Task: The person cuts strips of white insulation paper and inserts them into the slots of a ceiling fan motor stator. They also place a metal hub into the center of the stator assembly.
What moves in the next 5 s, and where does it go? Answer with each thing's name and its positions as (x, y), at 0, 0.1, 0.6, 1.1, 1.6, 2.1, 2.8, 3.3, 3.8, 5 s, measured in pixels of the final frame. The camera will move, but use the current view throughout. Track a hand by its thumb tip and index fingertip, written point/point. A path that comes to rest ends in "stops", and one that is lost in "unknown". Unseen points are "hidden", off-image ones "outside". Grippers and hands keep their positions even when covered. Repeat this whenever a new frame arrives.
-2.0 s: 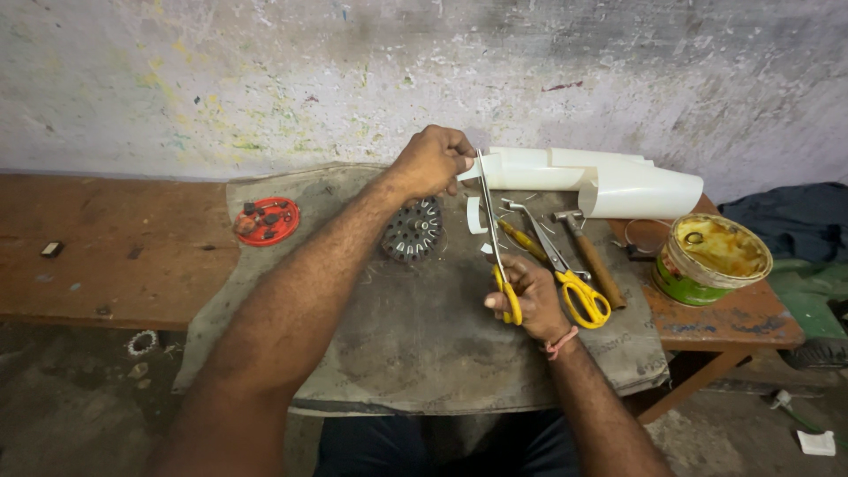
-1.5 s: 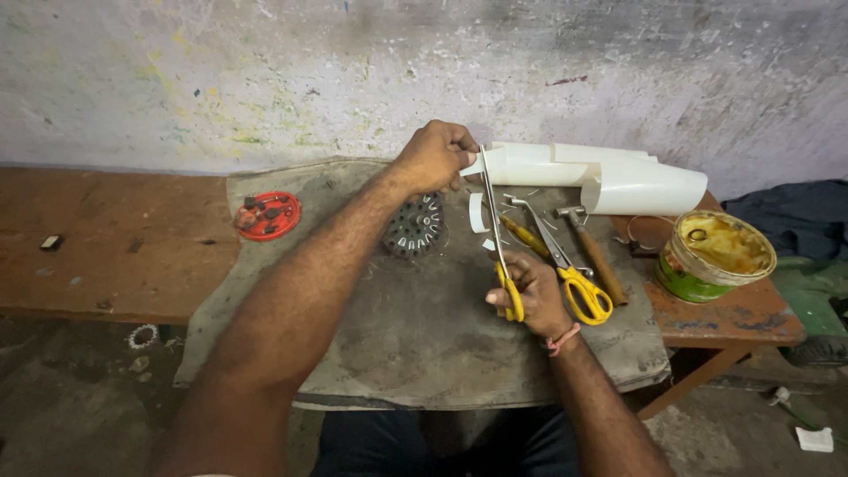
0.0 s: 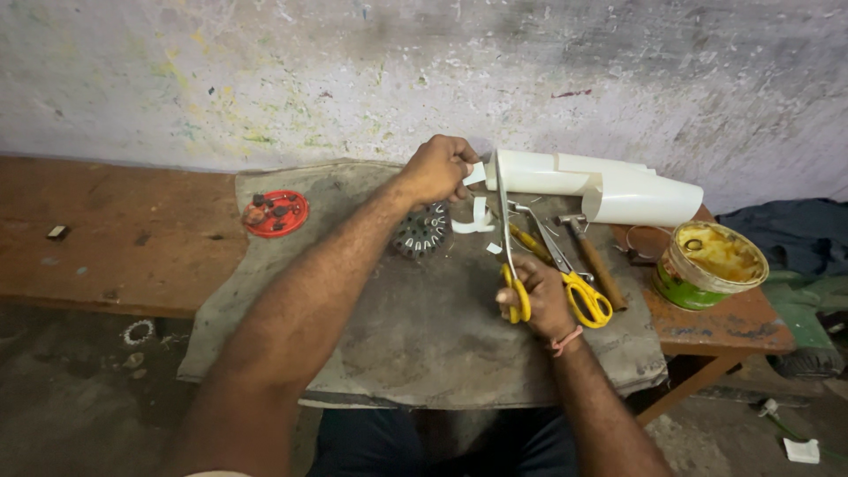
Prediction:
large yellow-handled shears: (509, 254) (513, 254) (550, 244) (560, 238) (546, 253) (548, 253) (548, 253) (548, 253) (548, 253) (540, 247)
small white insulation paper piece: (474, 174) (470, 175) (462, 234) (472, 277) stops
left hand: (467, 167)/(475, 165) (461, 169)/(470, 167) (453, 228)/(456, 227) (469, 273)/(466, 265) (468, 280)/(467, 274) (466, 280)/(465, 275) (462, 279)/(462, 276) (462, 279)/(464, 278) (460, 281)/(462, 281) (458, 288)/(464, 282)
right hand: (497, 296)/(498, 265) (502, 291)/(502, 259) (559, 269)/(561, 246) (558, 254)/(566, 239) (551, 268)/(550, 258) (481, 282)/(474, 274) (479, 282)/(478, 279) (483, 282)/(483, 283) (481, 284)/(479, 283) (533, 277)/(543, 251)

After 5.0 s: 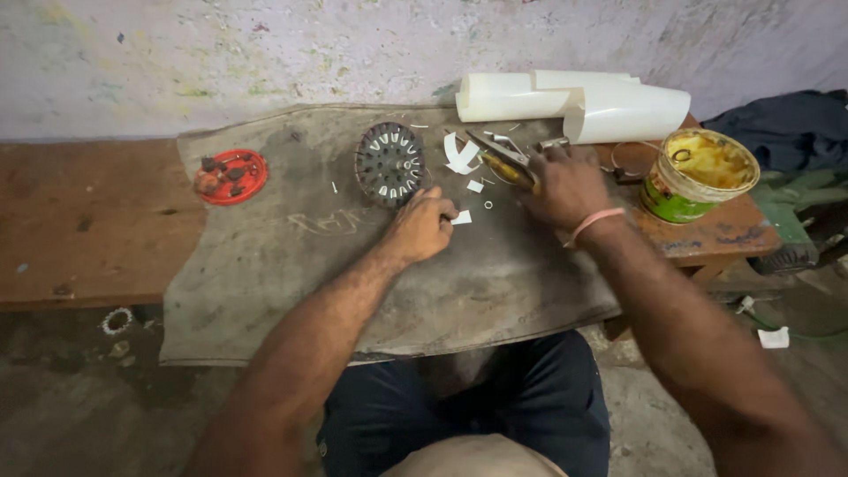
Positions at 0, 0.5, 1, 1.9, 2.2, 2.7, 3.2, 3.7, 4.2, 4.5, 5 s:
large yellow-handled shears: (527, 171) (543, 154) stops
smaller yellow-handled scissors: (559, 213) (559, 213) (556, 196) (546, 226) (547, 223) (546, 226) (546, 223) (537, 225) (538, 226) (540, 228) (548, 234)
left hand: (445, 225)/(451, 218) (448, 224)/(454, 215) (452, 224)/(452, 216) (460, 229)/(455, 220) (460, 233)/(456, 223) (459, 234)/(454, 226) (468, 239)/(460, 226) (441, 225)/(460, 187) (442, 225)/(458, 181) (442, 227)/(455, 187) (444, 217)/(456, 192)
right hand: (522, 204)/(530, 175) (578, 138)/(593, 112) (561, 186)/(555, 174) (487, 216)/(494, 210) (480, 216)/(488, 210) (483, 211)/(485, 204) (486, 220)/(479, 211) (486, 234)/(466, 213) (488, 244)/(466, 217) (490, 248)/(467, 222) (493, 252)/(471, 226)

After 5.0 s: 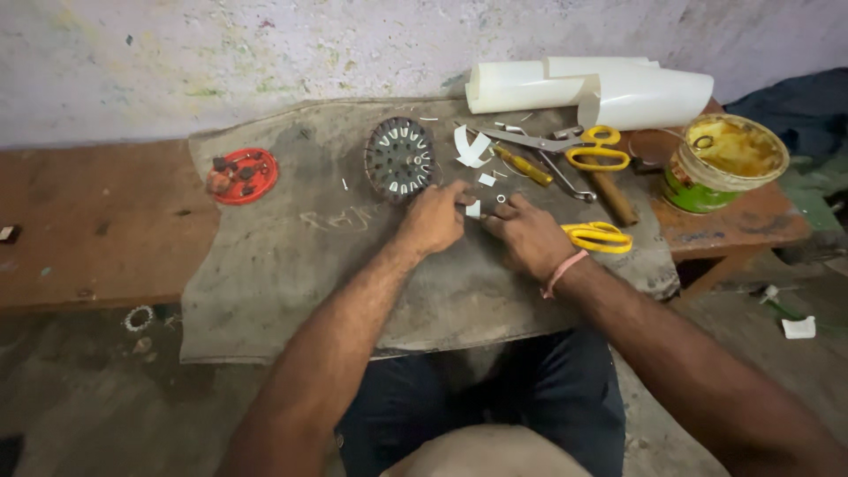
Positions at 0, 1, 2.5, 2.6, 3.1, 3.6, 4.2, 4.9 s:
smaller yellow-handled scissors: (563, 231) (588, 224) (555, 222) (555, 224) (562, 207) (567, 213) stops
small white insulation paper piece: (473, 208) (484, 191) (454, 207) (463, 221) (481, 220) (482, 223) stops
left hand: (455, 213)/(468, 187) (491, 189)/(491, 185) (456, 208)/(456, 194) (462, 216)/(461, 208) (471, 214)/(477, 207) (472, 215)/(471, 200) (471, 220)/(472, 216) (467, 226)/(468, 226)
right hand: (506, 249)/(483, 222) (527, 223)/(524, 216) (534, 231)/(536, 217) (535, 227)/(534, 216) (540, 207)/(532, 171) (490, 219)/(487, 214) (491, 224)/(488, 219) (493, 227)/(496, 227)

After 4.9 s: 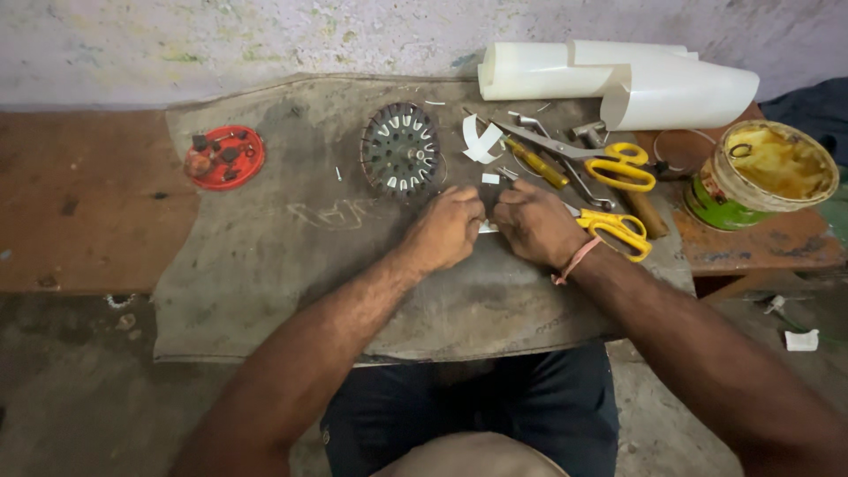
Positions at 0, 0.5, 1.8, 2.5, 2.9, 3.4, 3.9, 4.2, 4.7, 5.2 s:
smaller yellow-handled scissors: (583, 219) (583, 219) (583, 219) (621, 216) (598, 241) (595, 234) (594, 231) (595, 235) (598, 237) (591, 216)
small white insulation paper piece: (488, 227) (489, 229) (490, 222) (489, 217) (490, 214) (494, 212) (497, 211) (499, 213) (497, 206) (494, 205)
left hand: (474, 224)/(476, 224) (476, 226)/(475, 226) (467, 236)/(481, 224) (490, 226)/(478, 221) (497, 224)/(482, 217) (498, 232)/(484, 224) (497, 234)/(488, 222) (499, 232)/(487, 222) (507, 241)/(490, 219) (499, 245)/(488, 218)
right hand: (503, 226)/(506, 226) (502, 226)/(506, 228) (518, 239)/(508, 225) (553, 178)/(549, 154) (520, 224)/(520, 205) (515, 213)/(524, 208) (516, 218)/(513, 207) (518, 212)/(519, 202) (526, 197)/(531, 189) (516, 223)/(512, 212)

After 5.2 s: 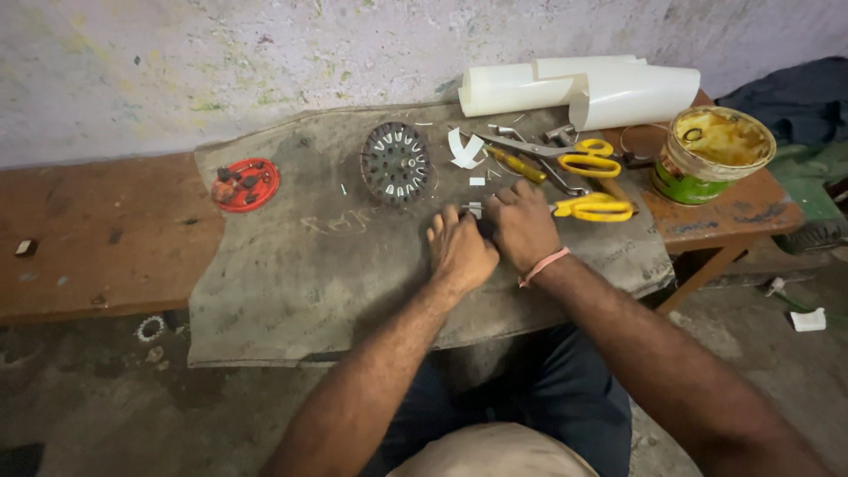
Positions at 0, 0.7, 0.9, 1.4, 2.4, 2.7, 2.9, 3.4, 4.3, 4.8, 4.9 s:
large yellow-handled shears: (554, 151) (554, 151) (554, 151) (554, 151) (554, 151) (554, 151) (555, 154) (571, 144) (572, 149) (487, 190) (485, 189)
smaller yellow-handled scissors: (556, 208) (556, 223) (555, 225) (554, 225) (559, 220) (560, 228) stops
small white insulation paper piece: (474, 209) (475, 212) (474, 212) (473, 218) (477, 208) (474, 207) (480, 204) (469, 197) (451, 183) (449, 112) (448, 111)
left hand: (483, 244)/(471, 222) (480, 246)/(471, 223) (460, 229)/(463, 192) (454, 233)/(467, 182) (479, 210)/(459, 202) (476, 211)/(459, 202) (477, 210)/(461, 201) (467, 203)/(466, 194) (450, 178)/(451, 181) (445, 109)/(445, 114) (445, 107)/(445, 111)
right hand: (495, 222)/(491, 213) (494, 225)/(482, 208) (499, 232)/(482, 211) (500, 240)/(480, 218) (501, 251)/(483, 231) (509, 210)/(516, 205) (564, 170)/(557, 141) (591, 140)/(598, 127) (584, 182)/(581, 146) (510, 234)/(492, 190) (501, 236)/(487, 189)

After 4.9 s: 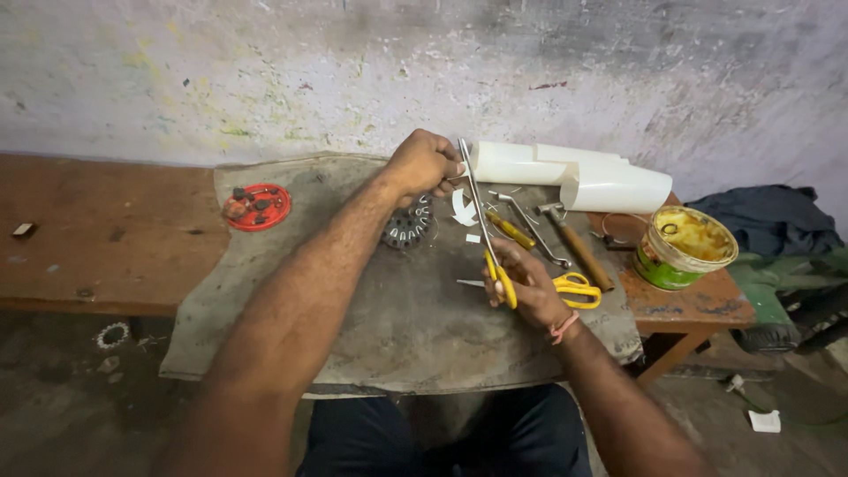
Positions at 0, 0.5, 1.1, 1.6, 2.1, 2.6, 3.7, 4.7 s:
large yellow-handled shears: (488, 241) (486, 239) (490, 240) (492, 240) (492, 241) (509, 236) (555, 242) (555, 242)
small white insulation paper piece: (462, 170) (464, 168) (470, 169) (471, 170) (471, 170) (462, 169) (454, 223) (438, 258)
left hand: (461, 166)/(460, 169) (462, 167)/(463, 169) (467, 169)/(469, 169) (467, 169)/(470, 170) (471, 170)/(470, 171) (463, 172)/(459, 171) (448, 225)/(446, 220) (438, 253)/(431, 252)
right hand: (497, 286)/(488, 242) (490, 284)/(490, 240) (492, 286)/(492, 241) (496, 287)/(495, 242) (497, 288)/(495, 244) (505, 270)/(507, 238) (468, 231)/(467, 223) (441, 258)/(444, 254)

